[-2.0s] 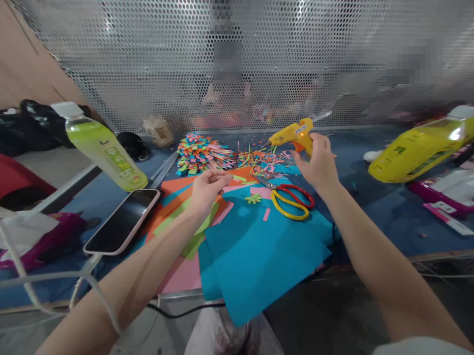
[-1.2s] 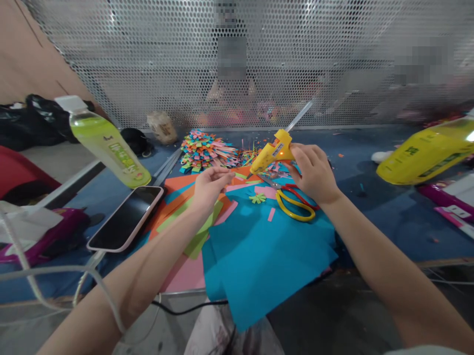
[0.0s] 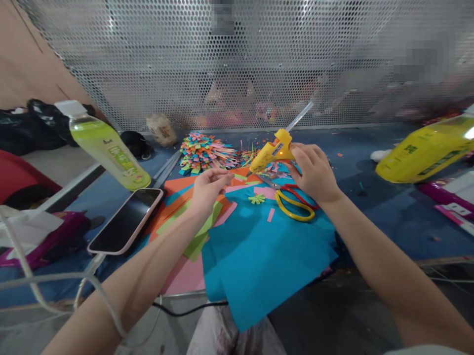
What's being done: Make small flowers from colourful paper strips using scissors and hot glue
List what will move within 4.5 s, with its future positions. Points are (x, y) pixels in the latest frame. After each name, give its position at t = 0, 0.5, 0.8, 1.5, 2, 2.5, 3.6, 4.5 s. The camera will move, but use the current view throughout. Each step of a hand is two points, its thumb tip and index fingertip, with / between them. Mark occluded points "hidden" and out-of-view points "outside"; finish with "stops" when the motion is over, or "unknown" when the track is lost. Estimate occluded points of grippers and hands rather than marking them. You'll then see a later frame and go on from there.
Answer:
yellow hot glue gun: (273, 151) (293, 147) (307, 167) (321, 170) stops
small green and pink paper flower: (256, 199) (256, 199) (256, 199) (259, 199) (254, 187) stops
short green paper strip: (240, 177) (243, 175) (249, 182) (263, 180) (268, 177) (262, 186) (268, 176) (262, 182)
left hand: (236, 175)/(228, 173) (236, 173)/(230, 171) (246, 180)/(238, 174) (262, 203)/(256, 177) (254, 188)/(252, 195) (252, 181)/(251, 185) (260, 198)/(251, 195) (259, 197)/(250, 194)
right hand: (286, 165)/(284, 145) (294, 161)/(303, 147) (298, 161)/(315, 161) (268, 184)/(267, 187) (269, 175)/(268, 176) (262, 188)/(263, 191) (272, 173)/(269, 174) (267, 183)/(263, 185)

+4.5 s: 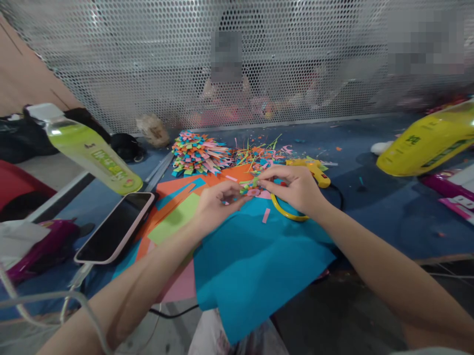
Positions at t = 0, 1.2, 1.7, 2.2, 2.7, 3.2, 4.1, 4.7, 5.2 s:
yellow hot glue gun: (311, 168) (311, 168) (311, 168) (311, 168) (311, 168) (311, 168) (308, 163) (275, 137) (268, 141)
small green and pink paper flower: (247, 187) (248, 187) (247, 187) (247, 191) (250, 194) (249, 188) (232, 185) (232, 179) (232, 179)
short green paper strip: (253, 182) (252, 182) (252, 182) (244, 186) (251, 190) (248, 185) (238, 179) (230, 174) (231, 173)
left hand: (251, 198)/(242, 195) (250, 197)/(242, 194) (250, 197)/(242, 193) (231, 195)/(240, 191) (239, 199)/(246, 199) (238, 195)/(245, 190) (236, 187)/(235, 186) (218, 180)/(226, 177) (219, 181)/(225, 179)
right hand: (258, 183)/(255, 186) (256, 185)/(255, 185) (256, 185)/(253, 183) (262, 179)/(255, 176) (252, 195)/(253, 171) (261, 175)/(264, 159) (302, 165)/(310, 168) (287, 160)/(293, 128) (285, 160)/(283, 132)

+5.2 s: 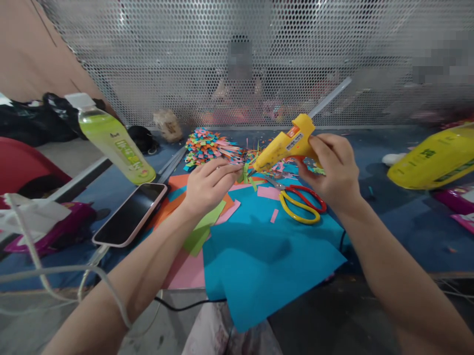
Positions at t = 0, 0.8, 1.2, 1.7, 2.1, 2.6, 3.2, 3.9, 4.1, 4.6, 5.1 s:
yellow hot glue gun: (289, 143) (290, 143) (290, 142) (288, 144) (287, 145) (321, 165) (329, 172) stops
small green and pink paper flower: (247, 177) (248, 177) (246, 175) (248, 177) (241, 170) (245, 173) (257, 183) stops
left hand: (234, 178)/(239, 176) (234, 178)/(239, 177) (233, 175)/(238, 173) (234, 179)/(241, 176) (230, 172)/(234, 171) (249, 177)/(237, 181) (262, 190)/(254, 190) (250, 189)/(252, 188) stops
right hand: (301, 163)/(303, 135) (304, 160)/(306, 133) (303, 161)/(304, 134) (304, 161)/(304, 135) (303, 162)/(300, 137) (315, 169)/(325, 168) (272, 189)/(258, 172) (268, 191)/(261, 168) (269, 194)/(262, 172) (270, 194)/(261, 176) (271, 190)/(262, 173)

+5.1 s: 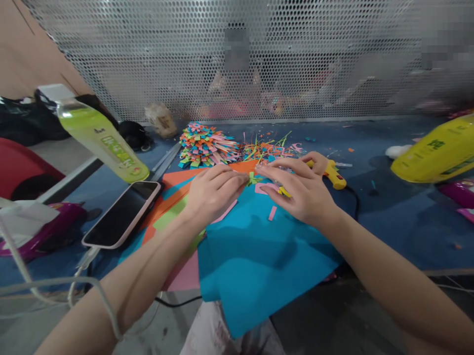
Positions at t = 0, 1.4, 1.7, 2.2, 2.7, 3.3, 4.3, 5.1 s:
left hand: (242, 185)/(247, 181) (256, 195)/(252, 183) (256, 194)/(253, 184) (256, 194)/(252, 185) (250, 189)/(250, 184) (244, 196)/(256, 198) (241, 189)/(250, 187) (258, 182)/(243, 180)
right hand: (267, 187)/(257, 169) (265, 179)/(263, 167) (266, 181)/(264, 168) (265, 181)/(265, 168) (267, 177)/(267, 165) (262, 181)/(267, 196) (279, 171)/(274, 168) (260, 186)/(261, 188)

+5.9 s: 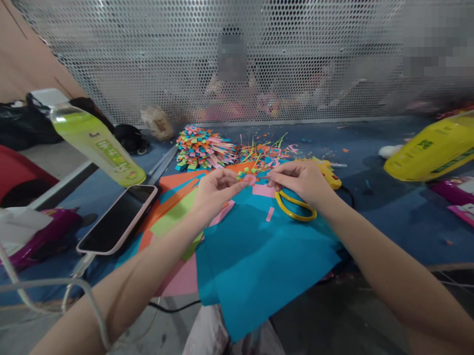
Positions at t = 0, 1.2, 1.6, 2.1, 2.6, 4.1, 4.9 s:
small green and pink paper flower: (249, 177) (247, 176) (252, 184) (252, 184) (250, 183) (229, 163) (234, 167)
left hand: (251, 183)/(238, 181) (247, 178)/(239, 174) (251, 186)/(249, 175) (252, 186)/(250, 178) (250, 184)/(246, 178) (227, 162)/(220, 160) (231, 163)/(224, 160)
right hand: (266, 175)/(269, 182) (260, 180)/(261, 186) (260, 181)/(259, 187) (262, 181)/(261, 189) (256, 195)/(262, 203) (239, 206)/(230, 200) (239, 207)/(229, 203)

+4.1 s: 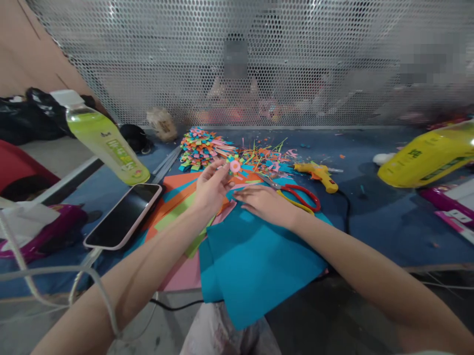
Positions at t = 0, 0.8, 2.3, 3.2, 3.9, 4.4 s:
small green and pink paper flower: (235, 166) (240, 169) (241, 175) (254, 204) stops
left hand: (233, 164)/(225, 162) (236, 165)/(229, 163) (241, 171)/(235, 167) (259, 199)/(263, 189) (248, 182)/(246, 176) (254, 196)/(262, 190)
right hand: (241, 206)/(232, 201) (241, 207)/(232, 203) (262, 185)/(260, 184) (259, 195)/(258, 169) (264, 184)/(262, 178) (272, 180)/(266, 169)

